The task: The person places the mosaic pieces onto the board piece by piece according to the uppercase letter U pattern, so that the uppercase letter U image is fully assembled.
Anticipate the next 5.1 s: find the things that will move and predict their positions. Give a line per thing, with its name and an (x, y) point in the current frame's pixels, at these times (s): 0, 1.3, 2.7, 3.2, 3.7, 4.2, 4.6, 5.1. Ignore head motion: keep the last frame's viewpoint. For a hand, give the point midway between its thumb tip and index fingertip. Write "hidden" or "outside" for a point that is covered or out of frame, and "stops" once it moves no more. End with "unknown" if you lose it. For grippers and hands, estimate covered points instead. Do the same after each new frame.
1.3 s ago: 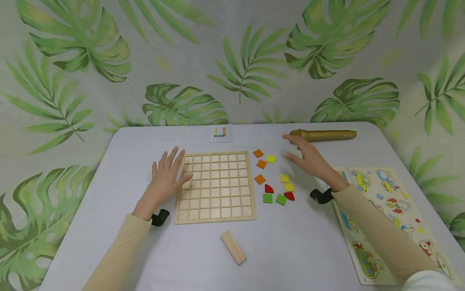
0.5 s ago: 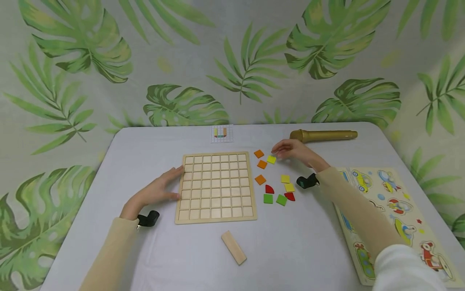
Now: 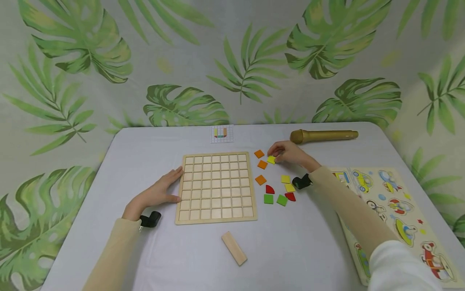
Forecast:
yellow square tile: (272, 160) (242, 158) (198, 168) stops
right hand: (274, 157) (245, 153) (203, 163) (203, 163) (230, 151) (275, 147) (285, 154) (287, 160)

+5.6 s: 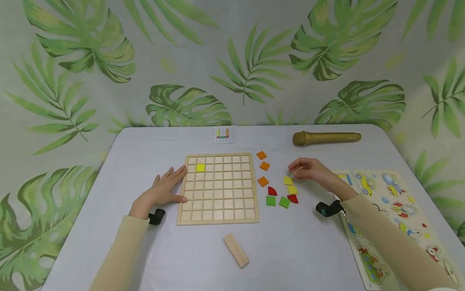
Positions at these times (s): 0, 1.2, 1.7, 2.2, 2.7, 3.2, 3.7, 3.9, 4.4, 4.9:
yellow square tile: (288, 181) (284, 178) (257, 171) (222, 170) (202, 174) stops
right hand: (293, 170) (287, 175) (260, 168) (225, 167) (205, 171) (203, 173) (203, 174) (202, 174) (210, 168) (256, 165)

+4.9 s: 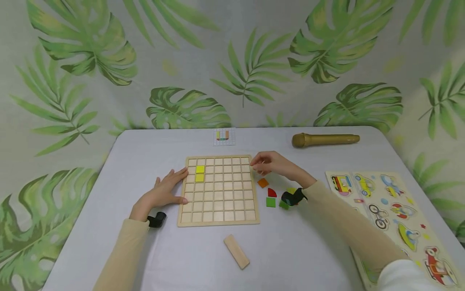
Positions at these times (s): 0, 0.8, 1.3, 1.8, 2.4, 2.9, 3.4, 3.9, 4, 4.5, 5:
yellow square tile: (291, 190) (291, 190) (291, 190) (292, 192) (290, 188) (267, 182) (232, 181) (207, 183) (204, 184) (199, 186) (198, 187)
right hand: (256, 166) (296, 177) (294, 186) (294, 190) (292, 185) (269, 178) (234, 177) (209, 179) (207, 180) (203, 182) (204, 183)

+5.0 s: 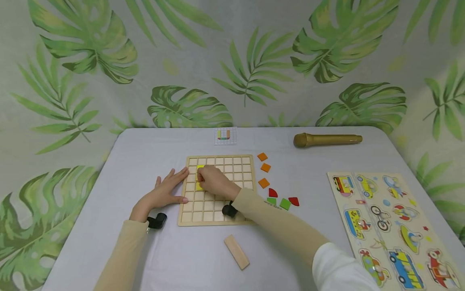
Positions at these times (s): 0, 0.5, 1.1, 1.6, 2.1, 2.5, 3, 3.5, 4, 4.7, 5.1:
red quarter-circle tile: (294, 200) (294, 200) (294, 200) (294, 200) (294, 200) (294, 200) (294, 200) (293, 200) (292, 198) (271, 192) (256, 191)
right hand: (205, 183) (205, 181) (251, 172) (277, 178) (292, 184) (294, 188) (295, 196) (296, 200) (295, 197) (274, 189) (259, 188)

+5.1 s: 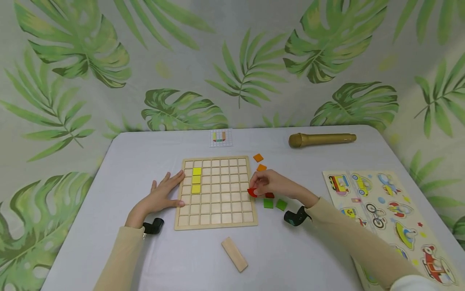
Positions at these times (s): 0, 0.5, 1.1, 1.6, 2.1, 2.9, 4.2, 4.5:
red quarter-circle tile: (252, 192) (221, 194) (197, 197) stops
right hand: (255, 189) (226, 192) (202, 193) (200, 195) (208, 190) (267, 177) (283, 203) (284, 202)

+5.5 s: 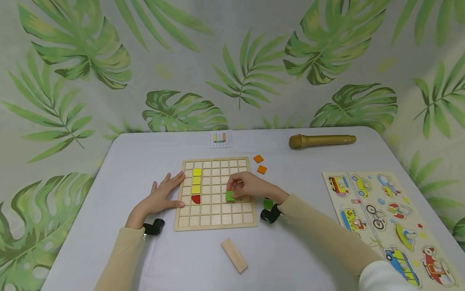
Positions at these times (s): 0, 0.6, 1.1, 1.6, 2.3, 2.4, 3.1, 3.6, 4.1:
green square tile: (230, 196) (207, 197) stops
right hand: (233, 193) (212, 193) (210, 195) (226, 186) (266, 181) (267, 183) (269, 198) (268, 204) (265, 202)

